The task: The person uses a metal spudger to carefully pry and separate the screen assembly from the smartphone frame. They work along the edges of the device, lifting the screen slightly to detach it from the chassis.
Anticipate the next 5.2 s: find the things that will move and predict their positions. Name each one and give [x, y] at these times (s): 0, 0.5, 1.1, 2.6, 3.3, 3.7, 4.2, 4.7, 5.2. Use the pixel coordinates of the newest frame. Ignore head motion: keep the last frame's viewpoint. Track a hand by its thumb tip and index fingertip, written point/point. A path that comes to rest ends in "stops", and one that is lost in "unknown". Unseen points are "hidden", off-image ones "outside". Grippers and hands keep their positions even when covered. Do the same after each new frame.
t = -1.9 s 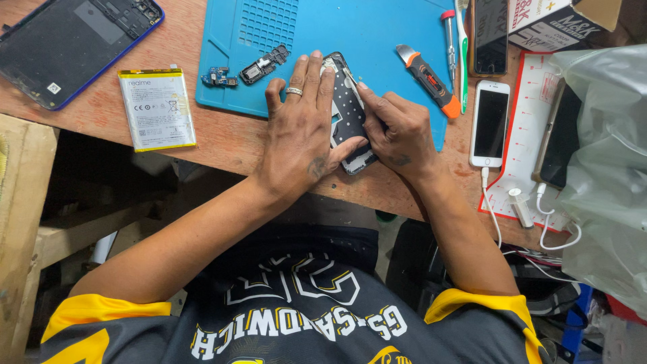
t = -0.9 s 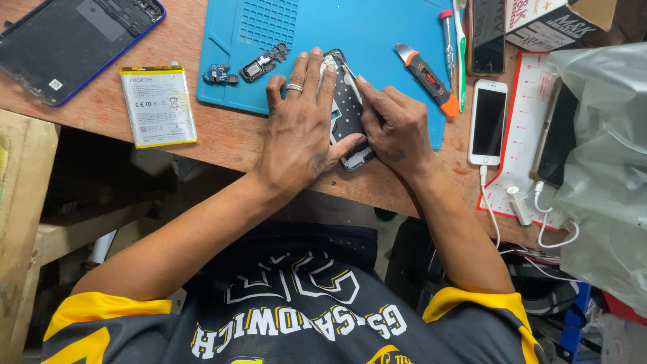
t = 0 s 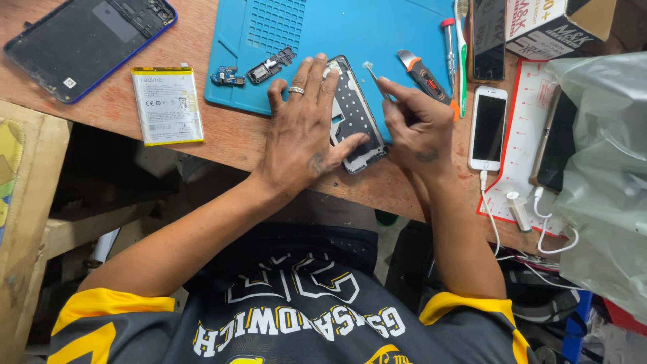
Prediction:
black and silver smartphone frame: [348, 114] [351, 124] [351, 124] [355, 131] [356, 130] [361, 126] [362, 144] [360, 151] [353, 146]
thin metal tweezer-like pry tool: [382, 89] [391, 179] [411, 262] [404, 127] [400, 127] [398, 130] [389, 146] [374, 126] [368, 119]
left hand: [362, 141]/[329, 75] [373, 182]/[373, 175] [386, 279]/[356, 278] [373, 97]/[366, 100] [378, 85]/[368, 92] [357, 120]/[347, 104] [357, 127]/[342, 82] [358, 141]/[346, 95] [354, 137]/[344, 90]
right hand: [386, 99]/[381, 78] [396, 189]/[385, 168] [444, 254]/[423, 243] [399, 136]/[406, 117] [397, 137]/[402, 120] [399, 142]/[402, 122] [385, 155]/[388, 133] [383, 146]/[377, 125] [376, 141]/[371, 120]

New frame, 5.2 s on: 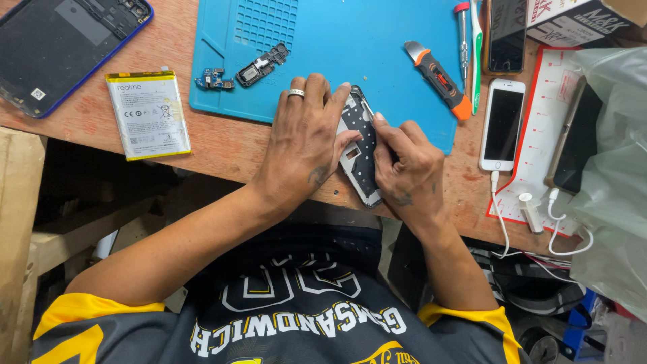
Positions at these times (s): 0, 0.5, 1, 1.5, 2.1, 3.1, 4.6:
left hand: [357, 135]/[347, 85] [356, 133]/[342, 83] [361, 138]/[346, 90] [357, 140]/[344, 91] [357, 137]/[341, 86] [355, 133]/[339, 84] [362, 117]/[365, 77]

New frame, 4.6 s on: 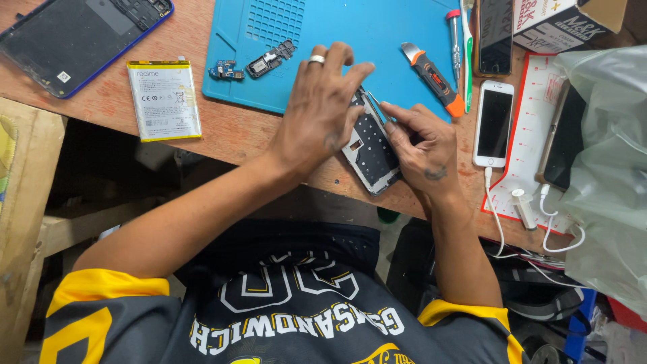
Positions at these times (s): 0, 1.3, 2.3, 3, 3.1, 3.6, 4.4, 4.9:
thin metal tweezer-like pry tool: [382, 111] [396, 115] [369, 103] [363, 99] [363, 98] [367, 99] [368, 96] [393, 85]
left hand: [364, 110]/[367, 71] [365, 68]/[361, 75] [366, 140]/[341, 84] [361, 138]/[339, 80] [362, 137]/[340, 79] [363, 136]/[340, 78] [362, 133]/[339, 76] [358, 106]/[345, 80]
right hand: [388, 124]/[383, 104] [394, 126]/[395, 104] [379, 123]/[375, 102] [372, 115]/[367, 95] [373, 116]/[367, 95] [371, 113]/[370, 94] [374, 109]/[375, 88] [392, 95]/[396, 73]

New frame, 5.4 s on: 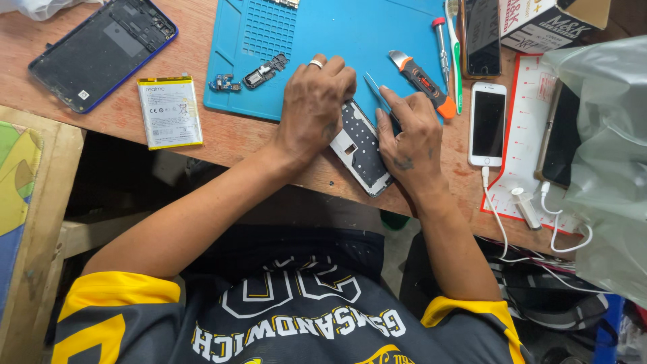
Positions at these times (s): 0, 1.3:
right hand: [380, 113]/[382, 87] [362, 118]/[359, 102]

